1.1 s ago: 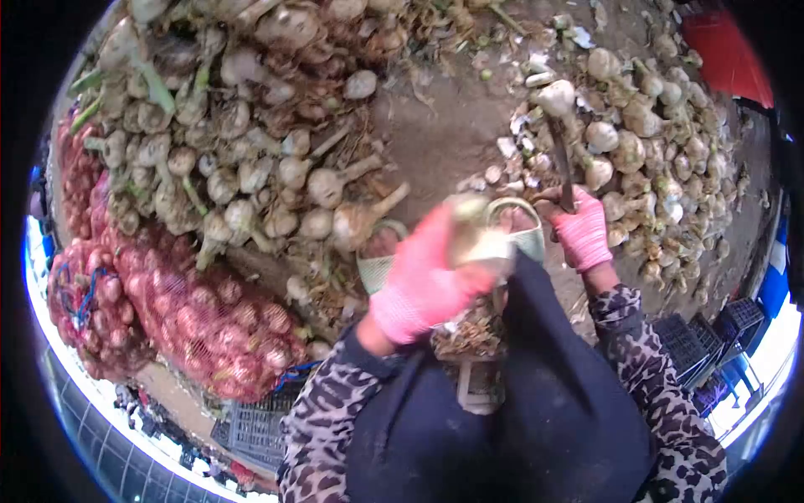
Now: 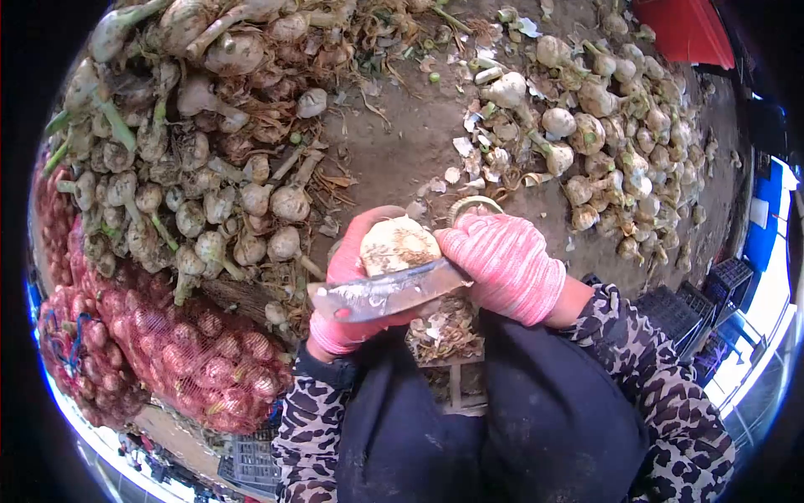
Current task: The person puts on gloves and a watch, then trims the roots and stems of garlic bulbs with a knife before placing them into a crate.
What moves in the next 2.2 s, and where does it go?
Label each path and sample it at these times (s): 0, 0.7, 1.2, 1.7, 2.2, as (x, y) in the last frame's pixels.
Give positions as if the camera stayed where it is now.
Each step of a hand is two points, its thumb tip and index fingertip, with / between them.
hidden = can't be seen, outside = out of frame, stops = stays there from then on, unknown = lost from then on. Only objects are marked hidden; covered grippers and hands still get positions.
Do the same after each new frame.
curved knife: (402, 287) (533, 139) (441, 206) (497, 162) (497, 153)
garlic bulb with stem: (400, 249) (429, 251) (415, 244) (637, 234) hidden
left hand: (435, 309)/(399, 213) (475, 308)/(446, 207) (429, 241)/(421, 221) (376, 220)/(374, 191) (296, 201)/(298, 196)
right hand: (465, 270)/(444, 237) (495, 186)/(490, 183) (463, 246)/(451, 201) (482, 200)/(484, 190) (476, 199)/(480, 182)

